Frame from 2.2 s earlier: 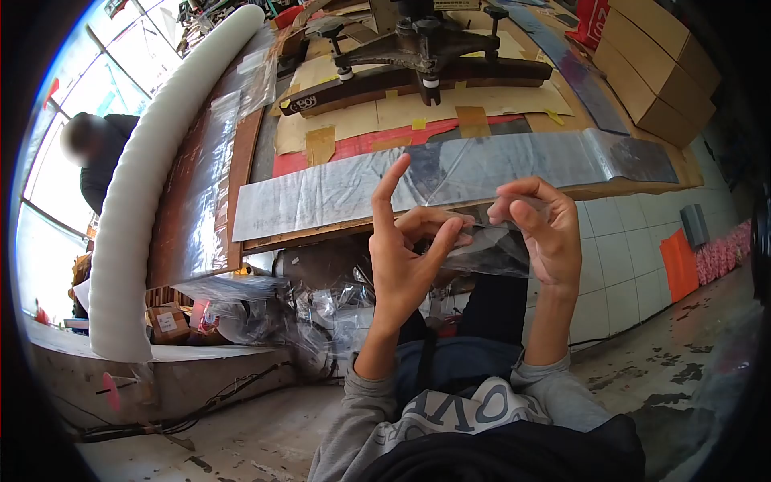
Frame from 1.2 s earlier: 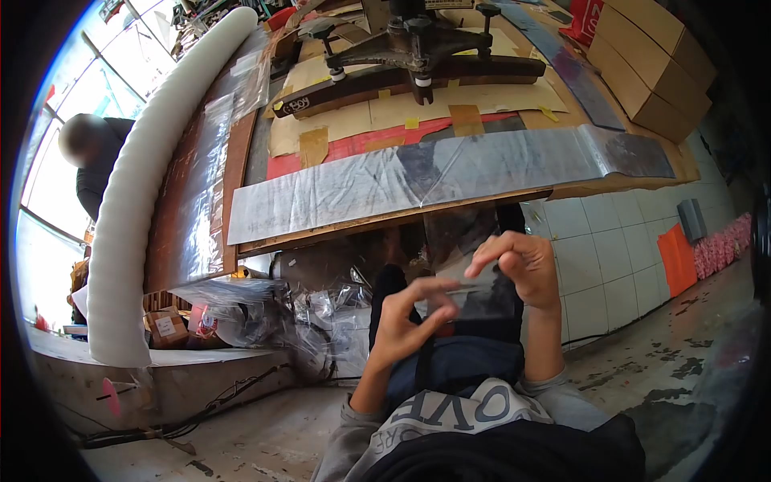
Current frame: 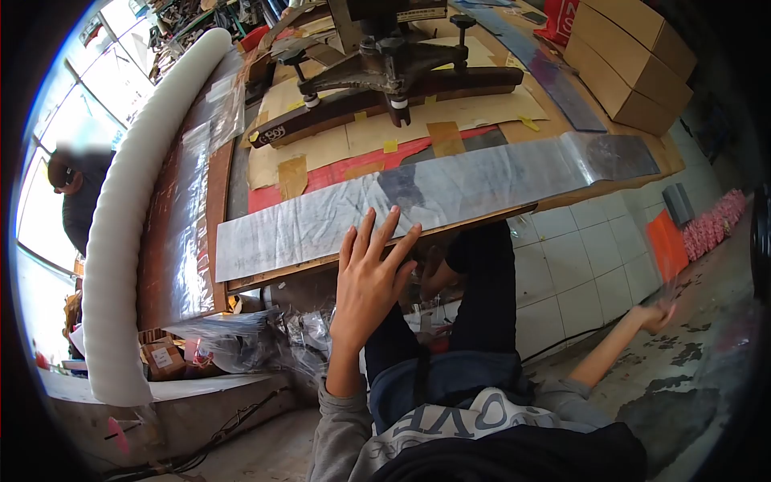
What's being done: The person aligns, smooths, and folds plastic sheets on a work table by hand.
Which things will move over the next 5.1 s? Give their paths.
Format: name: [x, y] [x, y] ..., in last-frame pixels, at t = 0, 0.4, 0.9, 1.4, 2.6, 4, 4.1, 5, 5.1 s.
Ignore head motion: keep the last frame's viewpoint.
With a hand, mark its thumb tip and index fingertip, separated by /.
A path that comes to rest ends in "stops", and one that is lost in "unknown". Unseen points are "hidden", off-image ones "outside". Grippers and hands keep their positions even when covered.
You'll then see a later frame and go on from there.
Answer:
clear plastic sleeve: [530, 259] [469, 262] [491, 260] [439, 298] [322, 358] [403, 197] [401, 198] [465, 283] [441, 273]
stack of long translucent plastic sheets: [419, 195] [419, 195] [423, 203] [409, 209] [408, 192] [411, 187] [410, 186] [404, 191] [404, 191]
left hand: [410, 264]/[418, 227] [460, 299]/[452, 264] [439, 265]/[444, 254] [367, 320]/[369, 319] [258, 376]/[256, 374] [308, 217]/[290, 194] [262, 230]/[245, 216] [490, 178]/[475, 250] [454, 270]/[395, 306]
right hand: [666, 306]/[672, 301] [485, 253]/[480, 244] [581, 255]/[565, 250] [636, 191]/[634, 191] [619, 135]/[623, 127] [494, 147]/[498, 143] [495, 148]/[499, 143] [518, 288]/[447, 142] [504, 316]/[421, 232]

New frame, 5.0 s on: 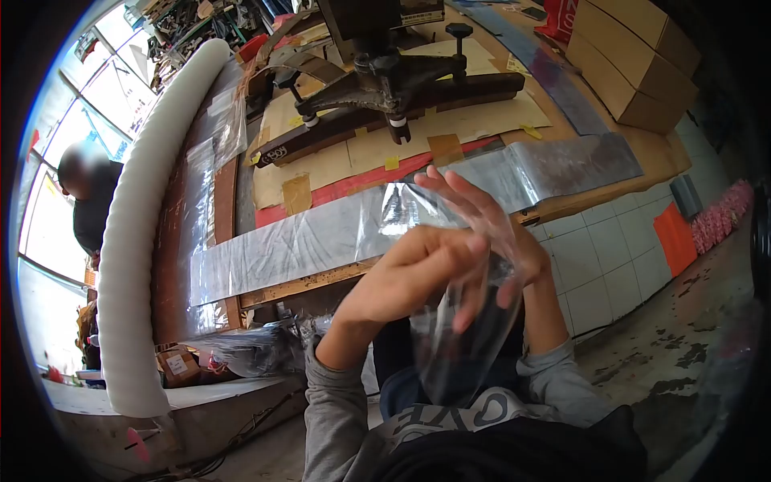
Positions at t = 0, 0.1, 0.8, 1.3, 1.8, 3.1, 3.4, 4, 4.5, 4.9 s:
clear plastic sleeve: [458, 319] [438, 305] [460, 194] [494, 210] [472, 255] [451, 258] [453, 258] [452, 258] [452, 257] [440, 248]
left hand: [481, 226]/[466, 293] [446, 311]/[394, 339] [506, 291]/[494, 211] [509, 305]/[522, 250] [451, 268]/[401, 219] [414, 263]/[413, 239] [414, 259]/[414, 239] [413, 259]/[412, 239] [415, 259]/[414, 237] [381, 193]/[379, 178]
right hand: [511, 319]/[444, 173] [501, 338]/[421, 262] [539, 136]/[535, 119] [513, 131]/[517, 104] [459, 195]/[448, 177] [437, 163]/[430, 148] [436, 161]/[429, 148] [437, 160]/[430, 147] [436, 159]/[427, 154] [434, 156]/[425, 154]

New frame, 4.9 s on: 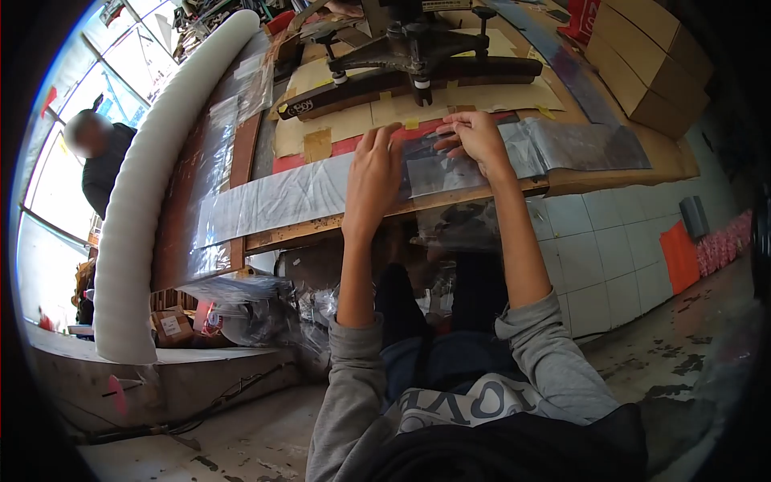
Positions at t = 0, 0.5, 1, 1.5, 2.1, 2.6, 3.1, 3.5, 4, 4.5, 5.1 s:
clear plastic sleeve: [452, 205] [449, 206] [445, 212] [445, 214] [449, 213] [447, 206] [461, 195] [458, 183] [454, 176] [456, 182] [453, 183]
left hand: [401, 140]/[401, 128] [408, 143]/[407, 139] [421, 160]/[416, 143] [422, 164]/[418, 146] [408, 187]/[426, 155] [418, 204]/[421, 153] [418, 204]/[431, 193] [420, 202]/[433, 192] [412, 174]/[423, 157] [407, 159]/[417, 143] [406, 152]/[413, 136]
right hand: [453, 121]/[444, 120] [449, 144]/[455, 126] [447, 161]/[451, 144] unknown

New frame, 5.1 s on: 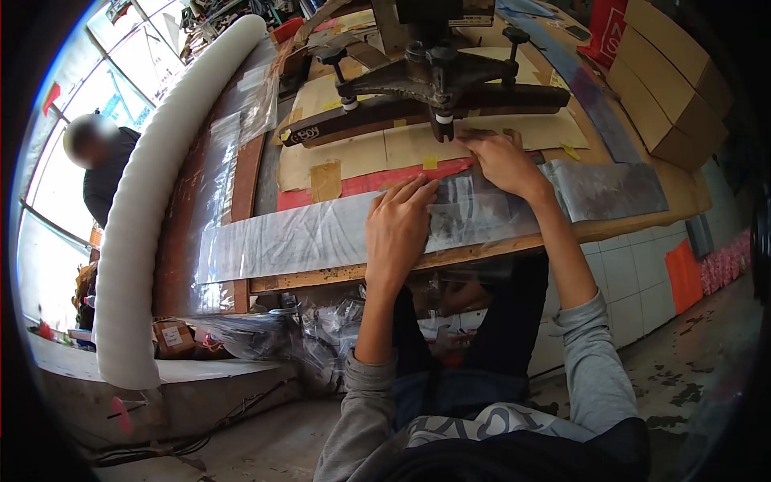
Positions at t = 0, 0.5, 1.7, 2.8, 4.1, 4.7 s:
right hand: [485, 153]/[459, 140] [474, 151]/[456, 137] [481, 146]/[484, 119] [480, 148]/[476, 125] [465, 161]/[468, 143] [458, 160]/[459, 141]

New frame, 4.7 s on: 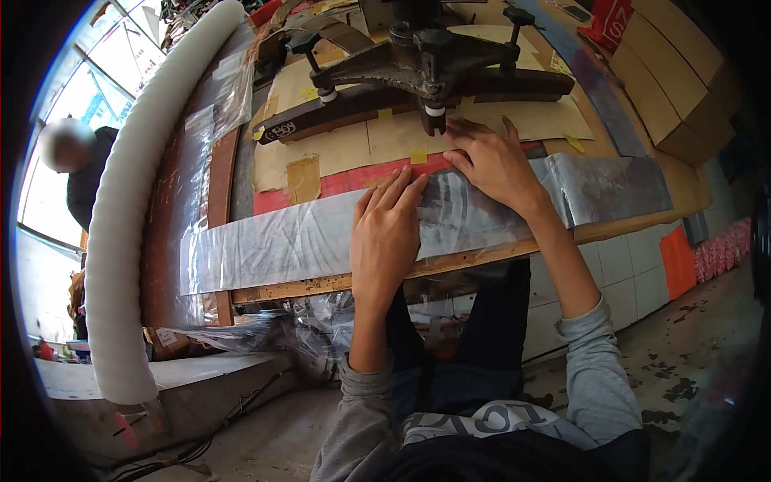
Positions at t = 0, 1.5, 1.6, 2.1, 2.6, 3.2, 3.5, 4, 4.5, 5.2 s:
right hand: [450, 153]/[452, 130] [448, 151]/[454, 138] [448, 151]/[455, 136] [449, 147]/[452, 133] [448, 146]/[452, 132] [449, 146]/[452, 132] [449, 145]/[452, 133] [449, 155]/[453, 140] [458, 205]/[465, 180] [460, 202]/[464, 180]

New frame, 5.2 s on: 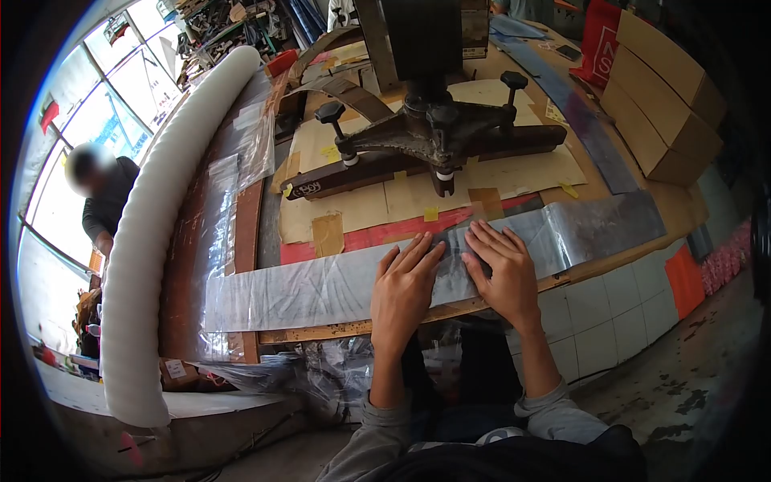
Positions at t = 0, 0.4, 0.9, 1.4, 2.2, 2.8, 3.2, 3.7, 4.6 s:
clear plastic sleeve: [461, 287] [462, 286] [461, 287] [469, 292] [471, 284] [495, 299] [490, 308] [487, 309] [417, 355]
left hand: [433, 267]/[439, 244] [434, 267]/[440, 244] [436, 265]/[440, 244] [432, 271]/[445, 243] [422, 260]/[434, 237] [452, 365]/[473, 346] [450, 370]/[469, 350] [451, 366]/[466, 347] [331, 384]/[319, 386]
right hand: [467, 255]/[471, 235] [467, 256]/[471, 235] [466, 256]/[470, 235] [484, 246]/[480, 228] [507, 230]/[496, 217] [496, 234]/[496, 194] [516, 227]/[506, 201] [515, 240]/[500, 231] [482, 371]/[480, 318]

